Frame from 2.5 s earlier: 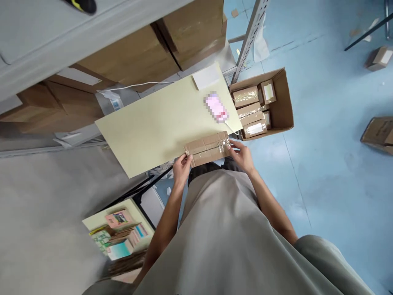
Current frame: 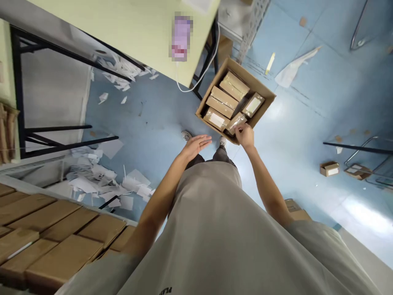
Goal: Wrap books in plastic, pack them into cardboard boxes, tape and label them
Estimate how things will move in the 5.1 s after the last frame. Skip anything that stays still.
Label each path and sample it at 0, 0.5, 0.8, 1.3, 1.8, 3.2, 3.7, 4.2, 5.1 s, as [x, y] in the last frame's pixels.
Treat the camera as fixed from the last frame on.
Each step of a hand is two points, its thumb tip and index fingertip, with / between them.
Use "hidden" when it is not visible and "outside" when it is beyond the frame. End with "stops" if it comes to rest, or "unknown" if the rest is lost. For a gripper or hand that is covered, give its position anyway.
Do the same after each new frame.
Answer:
small taped cardboard parcel: [236, 124] [227, 122] stops
left hand: [208, 136]/[207, 137] [70, 109]/[85, 105] outside outside outside outside outside outside unknown
right hand: [234, 126]/[234, 130] [96, 96]/[124, 107] outside/[20, 77] outside outside outside outside outside outside

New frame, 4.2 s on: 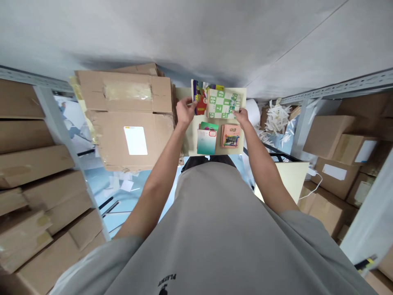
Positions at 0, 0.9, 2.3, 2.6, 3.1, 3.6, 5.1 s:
yellow and blue cartoon book: [203, 97] [250, 145] [311, 237] [305, 240] [307, 225] [302, 230] [303, 230]
right hand: [230, 109]/[232, 111] [259, 167]/[265, 146] [315, 252]/[303, 234] [313, 259]/[302, 240] [314, 249]/[310, 226] [315, 255]/[304, 235] [314, 257]/[303, 240]

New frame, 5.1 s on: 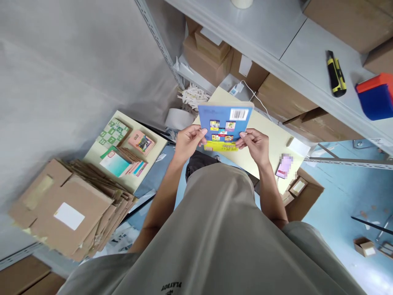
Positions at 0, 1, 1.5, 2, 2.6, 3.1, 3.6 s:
yellow and blue cartoon book: [223, 127] [248, 127] [195, 116] [193, 122] [223, 110] stops
left hand: [207, 130]/[206, 133] [237, 151]/[247, 145] [204, 125]/[211, 130] [198, 127]/[199, 127] [209, 114]/[212, 106] [188, 116]/[189, 116] [186, 124]/[187, 124]
right hand: [240, 133]/[238, 134] [226, 120]/[226, 126] [201, 137]/[202, 139] [201, 135]/[202, 137] [229, 108]/[229, 115] [213, 109]/[213, 112] [186, 108]/[190, 111]

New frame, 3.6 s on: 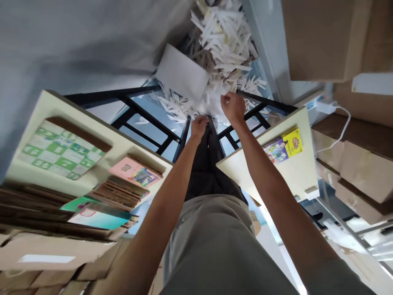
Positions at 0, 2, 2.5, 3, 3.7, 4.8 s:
translucent plastic wrap sheet: [212, 100] [201, 115] [222, 178] [298, 247] [301, 224] [271, 182]
left hand: [208, 120]/[208, 117] [193, 123]/[196, 120] [190, 159]/[158, 135] [261, 240]/[251, 214] [287, 220]/[283, 211] [264, 175]/[270, 165]
right hand: [219, 95]/[221, 100] [209, 112]/[220, 120] [260, 196]/[276, 176] [330, 280]/[317, 238] [325, 229]/[321, 223] [270, 180]/[267, 176]

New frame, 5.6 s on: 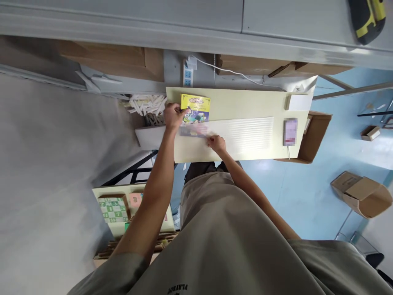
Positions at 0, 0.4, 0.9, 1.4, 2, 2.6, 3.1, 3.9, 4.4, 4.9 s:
yellow and blue cartoon book: [195, 116] [228, 115] [245, 134] [241, 132] [236, 131] [237, 131] [237, 131] [235, 134] [219, 135] [213, 134]
translucent plastic wrap sheet: [226, 138] [235, 137] [223, 137] [223, 136] [225, 136] [211, 135] [208, 135] [209, 137] [197, 138] [195, 135]
left hand: [188, 108]/[181, 109] [224, 118]/[216, 119] [239, 126]/[232, 128] unknown
right hand: [207, 138]/[207, 145] [214, 134]/[214, 137] [256, 134]/[250, 135] [266, 135]/[265, 133] [257, 140]/[257, 144] [239, 140]/[237, 141] [240, 121]/[242, 124] [246, 140]/[241, 131] [219, 131]/[221, 118] [203, 123]/[204, 117]

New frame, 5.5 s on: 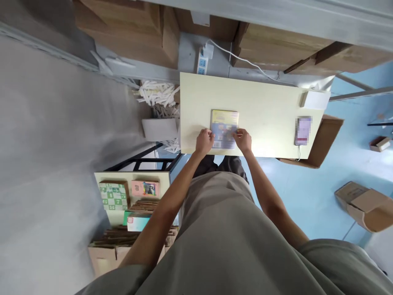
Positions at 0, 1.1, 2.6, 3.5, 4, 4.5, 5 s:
yellow and blue cartoon book: [224, 129] [254, 126] stops
translucent plastic wrap sheet: [212, 129] [240, 126] [252, 128] stops
yellow and black utility knife: hidden outside [307, 56] [237, 114] [238, 119] [247, 131] [258, 145]
left hand: [211, 134]/[212, 133] [242, 132]/[240, 128] [234, 132]/[232, 118] [234, 126]/[237, 112] [237, 125]/[239, 113] [236, 126]/[237, 113] [238, 142]/[236, 124]
right hand: [233, 132]/[237, 130] [261, 126]/[267, 127] [345, 83]/[338, 66] [242, 123]/[245, 111] [241, 128]/[244, 115] [244, 169]/[239, 167] [277, 158]/[269, 150]

